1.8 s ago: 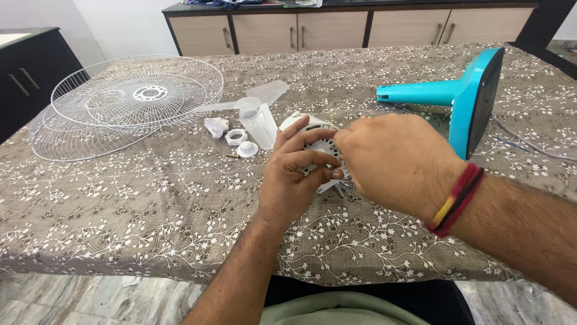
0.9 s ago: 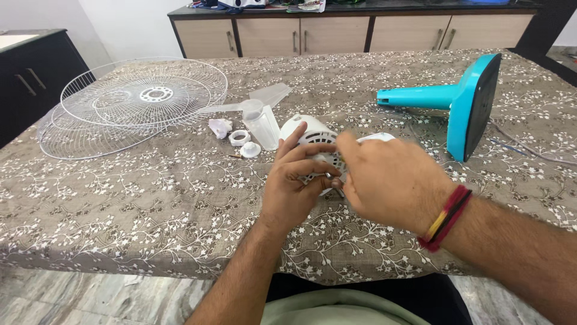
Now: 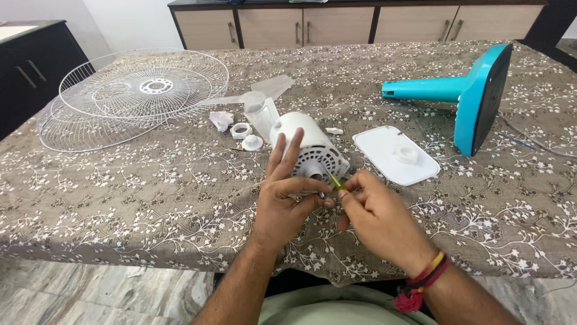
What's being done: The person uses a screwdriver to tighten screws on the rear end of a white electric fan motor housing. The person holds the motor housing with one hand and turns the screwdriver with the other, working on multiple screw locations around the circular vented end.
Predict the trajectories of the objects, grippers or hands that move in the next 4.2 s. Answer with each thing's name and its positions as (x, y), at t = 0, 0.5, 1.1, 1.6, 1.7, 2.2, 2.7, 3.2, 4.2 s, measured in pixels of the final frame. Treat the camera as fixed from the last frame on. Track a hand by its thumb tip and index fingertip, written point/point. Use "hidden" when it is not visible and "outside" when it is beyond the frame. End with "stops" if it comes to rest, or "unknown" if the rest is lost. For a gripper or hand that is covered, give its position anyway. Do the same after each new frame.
yellow screwdriver: (337, 182) (334, 184) (332, 188) (330, 188) (330, 187) (345, 197) (352, 173) (344, 161) (341, 163)
left hand: (328, 203)/(329, 189) (324, 209)/(329, 192) (318, 178)/(309, 146) (310, 171)/(306, 149) (310, 171)/(306, 148) (310, 169)/(305, 148) (306, 172)/(305, 148) (311, 172)/(311, 146) (310, 172)/(310, 146)
right hand: (341, 193)/(341, 194) (338, 194)/(339, 199) (333, 196)/(335, 199) (331, 195)/(330, 191) (334, 197)/(331, 182) (345, 196)/(336, 186) (327, 178)/(330, 177) (322, 164)/(327, 163) (321, 167)/(325, 167)

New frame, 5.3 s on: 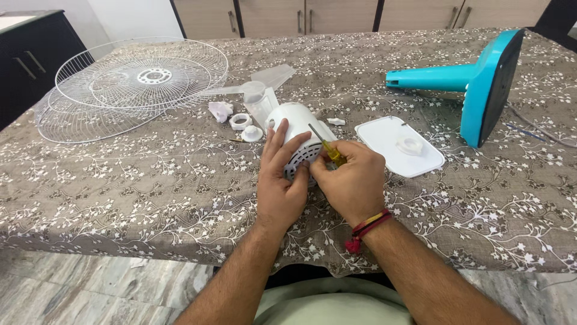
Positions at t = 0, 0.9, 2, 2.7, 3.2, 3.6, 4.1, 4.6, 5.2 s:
white fan motor housing: (299, 139) (301, 140) (323, 136) (320, 138) (322, 138) (322, 136) (315, 135) stops
yellow screwdriver: (331, 152) (344, 159) (328, 162) (449, 158) (471, 172) stops
left hand: (303, 166)/(309, 136) (302, 164)/(312, 161) (307, 124)/(315, 112) (293, 138)/(302, 139) (296, 140)/(308, 140) (299, 134)/(311, 133) (305, 128)/(311, 129) (302, 129)/(309, 128) (308, 117)/(317, 115)
right hand: (317, 156)/(323, 150) (322, 169)/(332, 181) (328, 168)/(312, 175) (448, 169)/(443, 157) (364, 168)/(360, 169) (316, 172)/(310, 176) (320, 157)/(312, 160) (318, 157)/(316, 162) (318, 148)/(318, 150)

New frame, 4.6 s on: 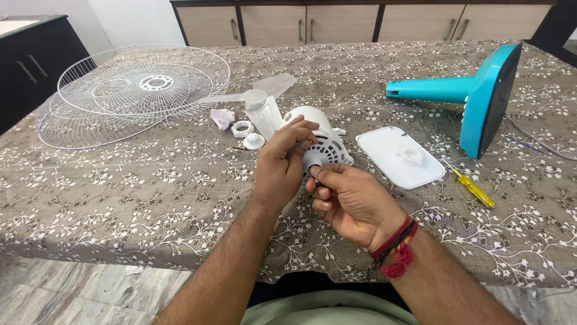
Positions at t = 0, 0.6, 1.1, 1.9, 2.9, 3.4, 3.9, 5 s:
white fan motor housing: (317, 145) (320, 144) (328, 136) (337, 138) (341, 137) (341, 140) stops
left hand: (304, 140)/(312, 139) (310, 128)/(319, 126) (329, 139)/(339, 140) (347, 138)/(351, 139) (351, 157)/(350, 147) (348, 156)/(355, 149) (352, 156)/(355, 149) (344, 158)/(348, 152)
right hand: (320, 168)/(318, 174) (321, 159)/(320, 161) (340, 148)/(337, 150) (354, 138)/(354, 132) (366, 151)/(367, 142) (365, 150)/(365, 140) stops

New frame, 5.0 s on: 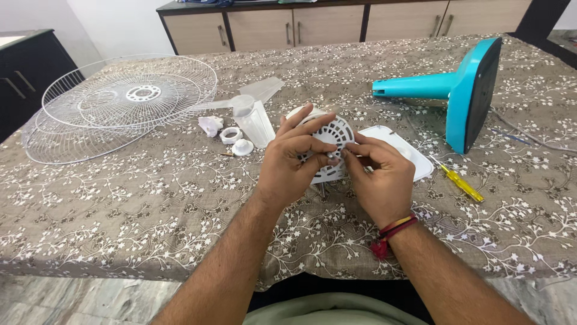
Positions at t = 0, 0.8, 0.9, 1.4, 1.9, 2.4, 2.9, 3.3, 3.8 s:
right hand: (347, 152)/(348, 143) (345, 153)/(348, 143) (345, 154)/(347, 143) (345, 152)/(346, 142) (346, 153)/(346, 144) (334, 171)/(330, 164) (329, 165)/(331, 164) (327, 164)/(331, 162) (327, 161)/(331, 163)

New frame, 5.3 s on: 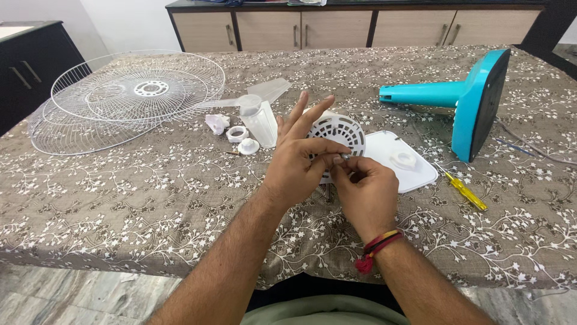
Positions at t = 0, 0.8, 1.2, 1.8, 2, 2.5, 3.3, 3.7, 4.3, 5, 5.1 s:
yellow screwdriver: (463, 190) (463, 190) (463, 190) (463, 190) (463, 190) (463, 190) (463, 190) (463, 190) (463, 190) (427, 173) (401, 184)
left hand: (335, 156)/(345, 154) (335, 155)/(347, 154) (336, 157)/(347, 157) (340, 158)/(348, 158) (340, 157)/(349, 156) (338, 159)/(349, 152) (324, 168)/(346, 151) (324, 170)/(347, 150) (329, 165)/(343, 149) stops
right hand: (335, 164)/(339, 170) (332, 162)/(354, 144) (330, 163)/(355, 145) (332, 162)/(357, 143) (332, 163)/(357, 142) (332, 163)/(355, 144) (333, 166)/(353, 143) (342, 166)/(353, 143) (401, 171)/(402, 162) (426, 178)/(424, 159) (397, 186)/(394, 169)

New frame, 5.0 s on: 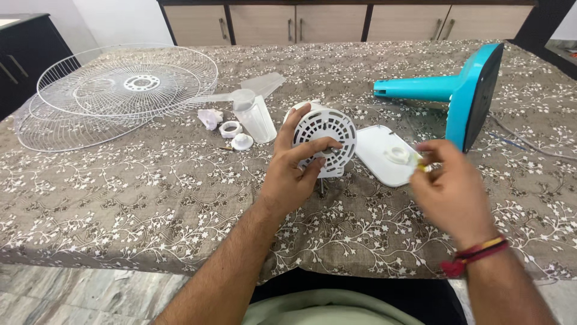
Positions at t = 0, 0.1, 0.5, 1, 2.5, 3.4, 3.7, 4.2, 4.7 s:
yellow screwdriver: (421, 167) (395, 178) (357, 184) (354, 183) (340, 171) (341, 163) (352, 170) (340, 167) (344, 175)
left hand: (323, 160)/(338, 145) (323, 162)/(339, 146) (324, 163)/(339, 147) (324, 162)/(340, 143) (319, 164)/(338, 142) (313, 163)/(338, 144) (311, 158)/(341, 143) stops
right hand: (419, 173)/(417, 154) (391, 181)/(388, 165) (351, 185)/(356, 182) (349, 186)/(353, 180) (343, 172)/(349, 166) (348, 157)/(362, 166) (350, 175)/(359, 163) (349, 165)/(362, 173) (347, 175)/(357, 167)

